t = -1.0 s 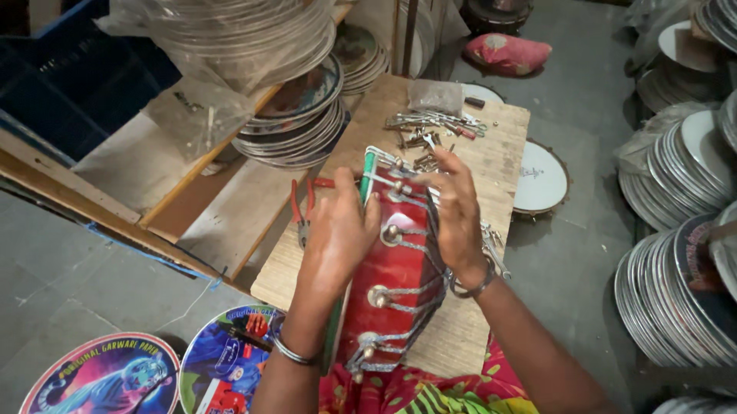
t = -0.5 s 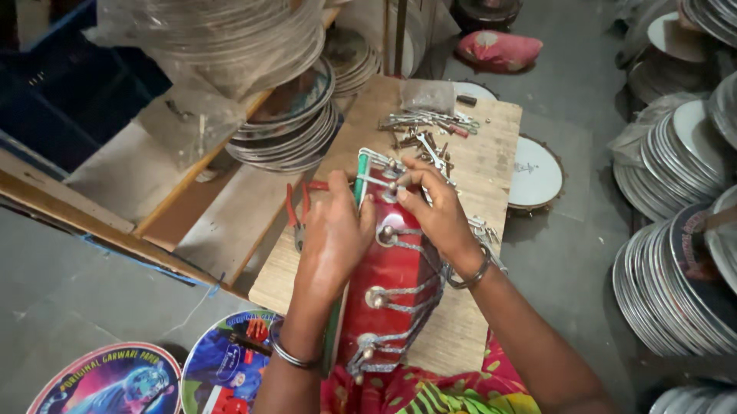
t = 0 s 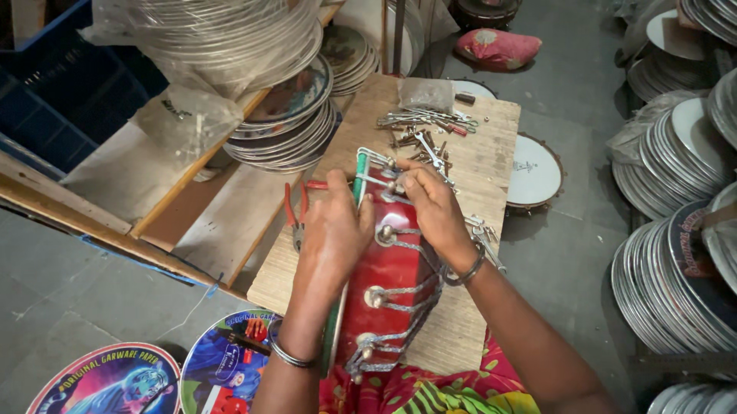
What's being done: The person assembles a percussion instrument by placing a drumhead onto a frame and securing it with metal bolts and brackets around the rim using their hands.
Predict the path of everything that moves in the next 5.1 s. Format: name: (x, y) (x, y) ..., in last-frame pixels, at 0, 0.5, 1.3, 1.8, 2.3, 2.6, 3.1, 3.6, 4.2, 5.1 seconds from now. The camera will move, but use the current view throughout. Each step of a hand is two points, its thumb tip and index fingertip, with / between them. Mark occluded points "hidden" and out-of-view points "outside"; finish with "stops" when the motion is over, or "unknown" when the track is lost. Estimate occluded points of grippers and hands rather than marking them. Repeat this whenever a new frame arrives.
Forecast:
red drum with green rim: (386, 273) (387, 269) (388, 263) (372, 265) (380, 261) (382, 260) (388, 256) (383, 259) (383, 277) (381, 273)
metal hook bolt: hidden hidden hidden hidden hidden (472, 261) (488, 252) (423, 166) (313, 190) (340, 190)
metal hook bolt with nut: (380, 182) (383, 179) (383, 177) (355, 180) (368, 175) (370, 175) (374, 172) (368, 175) hidden hidden
left hand: (367, 197)/(346, 184) (372, 194)/(349, 177) (374, 237)/(333, 188) (336, 271)/(320, 244) (344, 262)/(329, 231) (348, 262)/(329, 226) (358, 258)/(338, 220) stops
right hand: (405, 181)/(398, 187) (408, 177)/(397, 174) (425, 208)/(420, 181) (498, 223)/(484, 220) (462, 279)/(465, 272) (460, 275)/(462, 266) (484, 259)/(485, 264) (423, 193)/(419, 151) (322, 209)/(296, 171) (347, 208)/(333, 182)

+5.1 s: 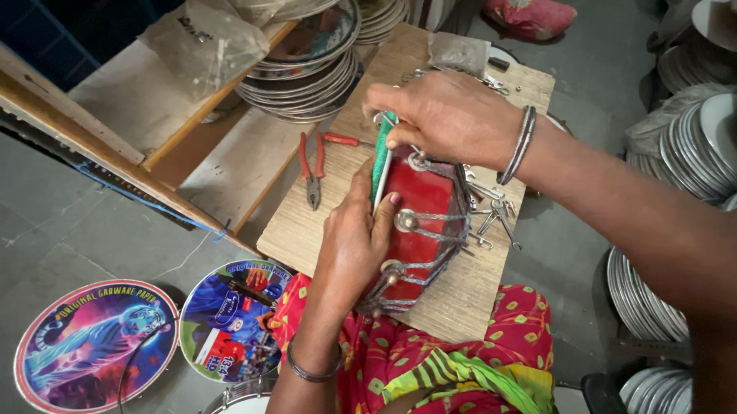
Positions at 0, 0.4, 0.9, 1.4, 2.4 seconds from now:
metal hook bolt: (383, 118) (386, 131) (403, 143) (400, 147) (391, 145)
left hand: (395, 196)/(374, 151) (395, 199)/(370, 145) (396, 203)/(364, 143) (393, 170)/(352, 115) (382, 170)/(359, 124)
right hand: (388, 140)/(376, 109) (392, 146)/(380, 128) (415, 148)/(397, 136) (413, 147)/(382, 141) (472, 245)/(483, 244)

